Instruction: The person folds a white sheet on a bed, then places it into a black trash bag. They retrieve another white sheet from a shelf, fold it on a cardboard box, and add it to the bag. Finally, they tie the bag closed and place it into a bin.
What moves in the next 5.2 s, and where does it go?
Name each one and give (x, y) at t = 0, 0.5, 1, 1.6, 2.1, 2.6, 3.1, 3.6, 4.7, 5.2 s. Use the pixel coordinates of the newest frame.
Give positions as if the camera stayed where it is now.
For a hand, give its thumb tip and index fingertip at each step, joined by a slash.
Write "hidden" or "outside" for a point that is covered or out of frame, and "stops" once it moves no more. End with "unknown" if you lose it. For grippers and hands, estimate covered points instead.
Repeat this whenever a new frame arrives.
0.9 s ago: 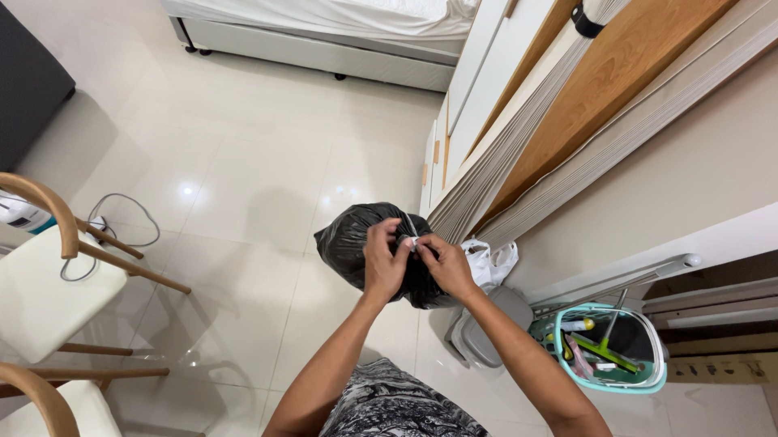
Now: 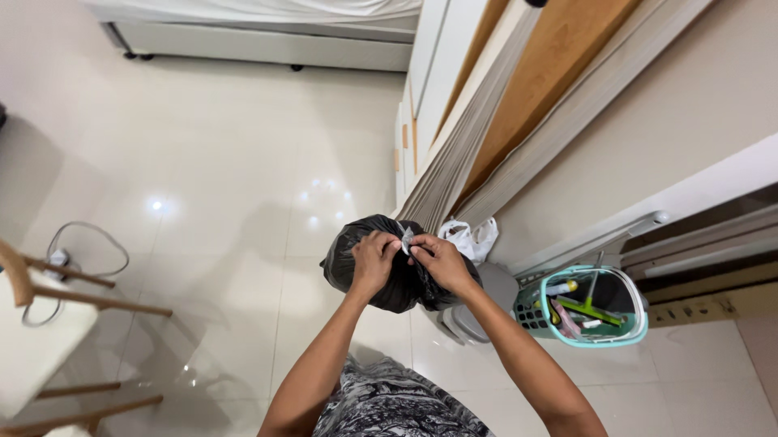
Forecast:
black trash bag: (387, 263) (403, 254) (449, 284) (516, 265) (528, 257) (526, 257) (523, 256) (524, 252) (473, 179) hidden
left hand: (397, 242)/(396, 241) (426, 243)/(423, 243) (429, 286)/(421, 255) (462, 309)/(457, 295) (461, 309)/(454, 298) (461, 305)/(453, 292) (464, 300)/(457, 289) (457, 289)/(450, 278) (304, 116)/(300, 113) (319, 30)/(316, 31)
right hand: (413, 249)/(411, 244) (426, 255)/(427, 250) (470, 285)/(472, 279) (528, 270)/(528, 261) (539, 266)/(528, 260) (544, 242)/(561, 231) (534, 256)/(563, 236) (491, 259)/(493, 253) (354, 102)/(351, 111) (366, 20)/(363, 28)

